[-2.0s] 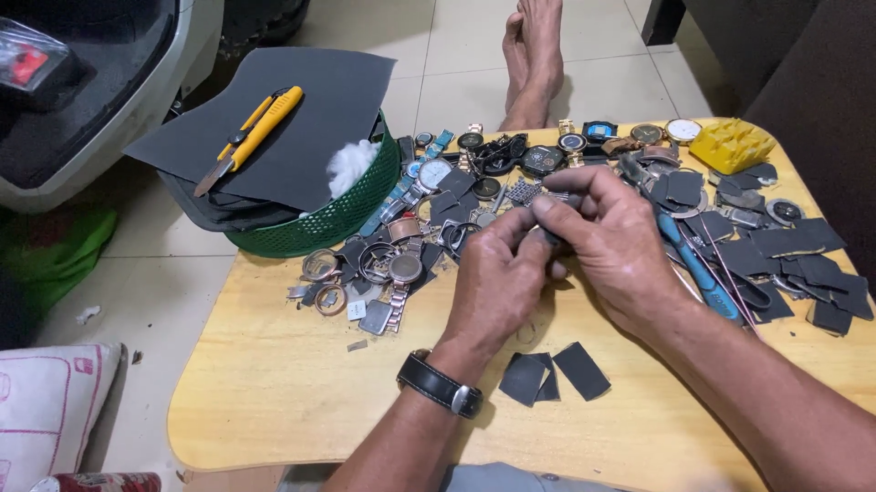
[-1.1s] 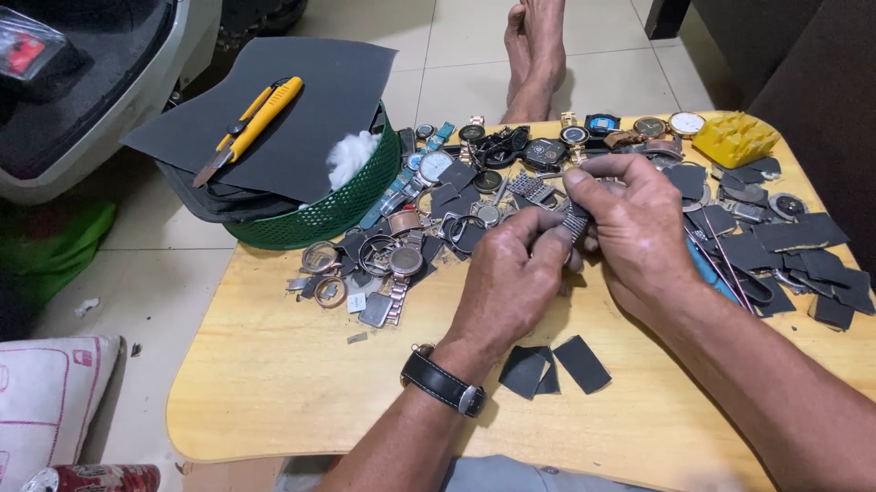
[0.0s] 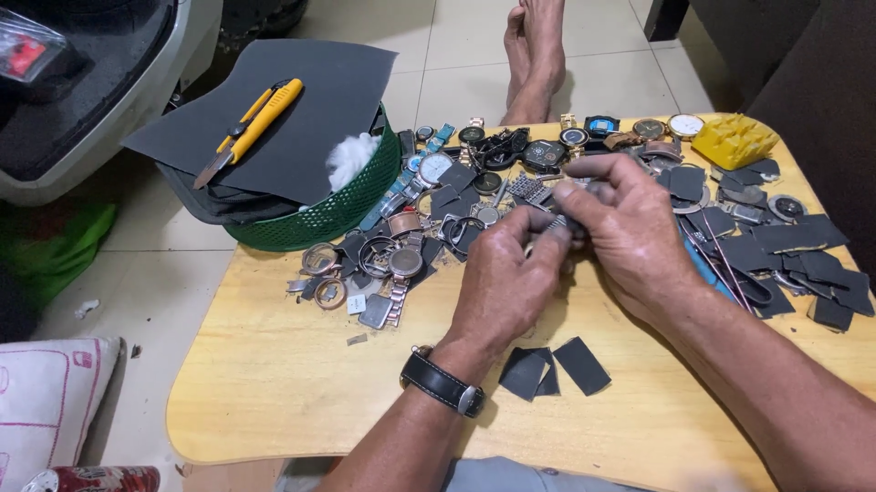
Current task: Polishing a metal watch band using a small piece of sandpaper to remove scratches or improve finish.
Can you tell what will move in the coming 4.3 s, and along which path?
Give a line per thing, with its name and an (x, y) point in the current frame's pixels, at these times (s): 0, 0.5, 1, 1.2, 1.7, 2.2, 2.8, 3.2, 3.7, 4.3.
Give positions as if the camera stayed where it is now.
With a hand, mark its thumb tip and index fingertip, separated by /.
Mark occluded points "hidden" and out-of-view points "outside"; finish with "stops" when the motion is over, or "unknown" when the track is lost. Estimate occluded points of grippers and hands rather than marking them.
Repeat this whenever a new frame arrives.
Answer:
silver watch with metal link band: (560, 224) (553, 229) (570, 230) (555, 235) (554, 241) (554, 243) (554, 240) (559, 235) (544, 239) (561, 232)
small dark sandpaper piece: (567, 208) (549, 218) (570, 211) (551, 217) (561, 211) (562, 215) (558, 215) (562, 217) (552, 227) (576, 202)
left hand: (555, 237)/(570, 235) (537, 231)/(557, 226) (558, 238)/(578, 231) (539, 229)/(562, 226) (549, 228)/(562, 219) (546, 235)/(562, 228) (540, 232)/(555, 224) (546, 236)/(563, 229) (527, 226)/(540, 217) (555, 244)/(564, 221)
right hand: (558, 186)/(573, 165) (535, 199)/(550, 165) (569, 179)/(576, 173) (544, 191)/(554, 183) (553, 181)/(562, 172) (565, 187)/(575, 163) (553, 187)/(555, 173) (564, 190)/(571, 167) (550, 198)/(568, 164) (579, 172)/(596, 164)

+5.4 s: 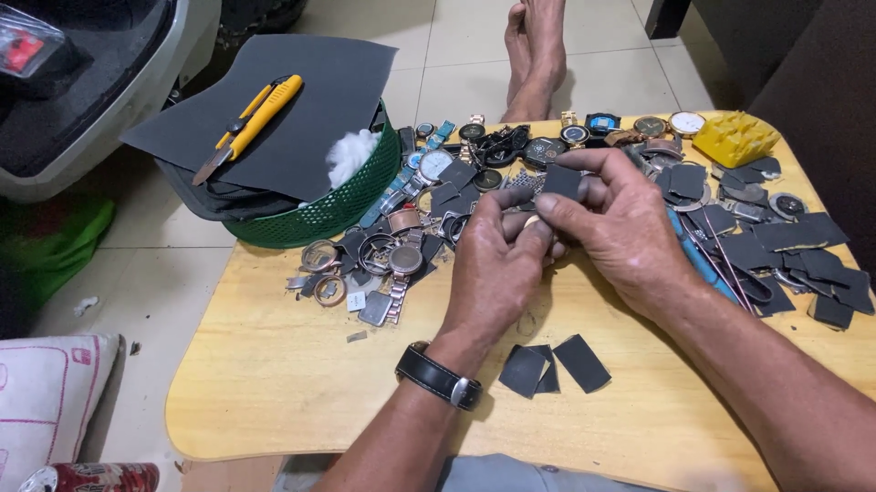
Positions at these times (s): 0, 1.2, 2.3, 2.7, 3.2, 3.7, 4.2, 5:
silver watch with metal link band: (535, 223) (536, 224) (547, 231) (547, 235) (560, 225) (537, 232) (559, 222) (546, 223)
small dark sandpaper piece: (561, 183) (554, 220) (553, 208) (550, 213) (571, 188) (557, 210) (571, 191) (562, 215)
left hand: (536, 226)/(525, 194) (533, 227)/(523, 193) (546, 231)/(539, 195) (541, 233)/(536, 197) (564, 242)/(560, 216) (554, 238)/(563, 226) (552, 236)/(564, 231) (544, 227)/(560, 232)
right hand: (535, 196)/(560, 155) (548, 192)/(564, 164) (551, 183)/(568, 164) (549, 183)/(562, 164) (573, 169)/(587, 157) (551, 192)/(553, 174) (576, 169)/(585, 161) (550, 186)/(558, 170)

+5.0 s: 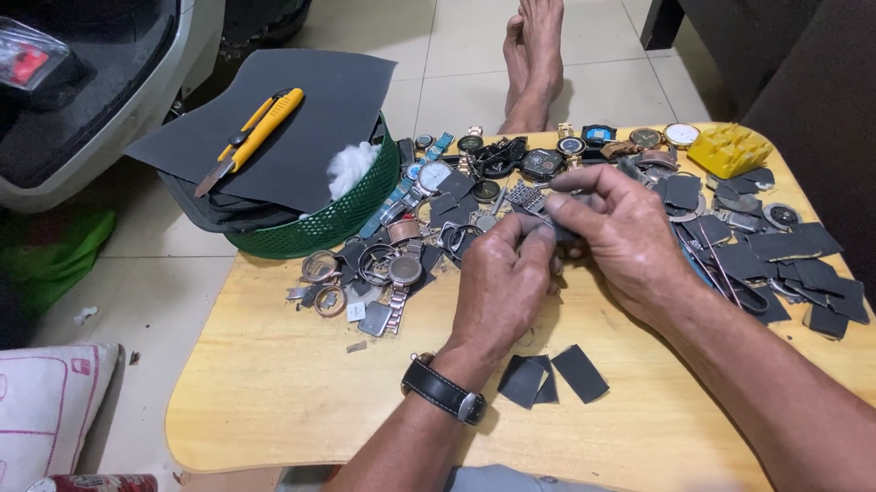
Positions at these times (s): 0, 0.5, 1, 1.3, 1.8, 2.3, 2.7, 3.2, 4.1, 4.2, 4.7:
silver watch with metal link band: (545, 232) (563, 230) (549, 258) (552, 250) (563, 230) (546, 235) (560, 235) (546, 235) (560, 238) (549, 247) (559, 251)
small dark sandpaper piece: (561, 224) (570, 210) (549, 228) (552, 229) (572, 208) (555, 229) (562, 222) (552, 228) (567, 213) (548, 221) (561, 216)
left hand: (542, 237)/(559, 241) (545, 236)/(563, 241) (536, 232)/(559, 231) (539, 234)/(562, 234) (552, 237)/(574, 242) (542, 239)/(557, 257) (553, 247)/(569, 260) (545, 241)/(564, 253) (557, 248)/(567, 233) (546, 240)/(559, 225) (555, 244)/(565, 230)
right hand: (549, 196)/(557, 180) (573, 180)/(590, 175) (537, 196)/(556, 175) (537, 197)/(549, 179) (572, 174)/(578, 168) (541, 204)/(554, 181) (549, 196)/(567, 178) (537, 204)/(539, 189) (558, 184)/(574, 175) (537, 194)/(560, 168) (553, 186)/(564, 182)

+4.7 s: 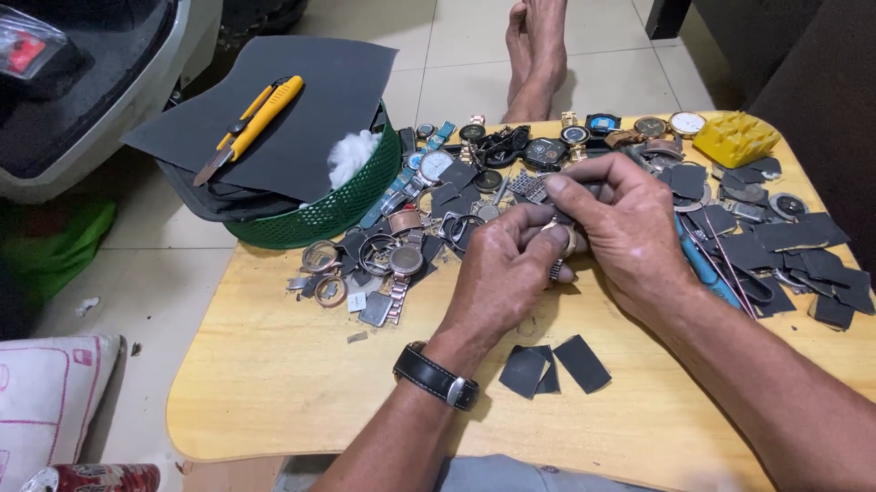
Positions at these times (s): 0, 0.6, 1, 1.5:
silver watch with metal link band: (561, 243) (549, 235) (543, 233) (541, 225)

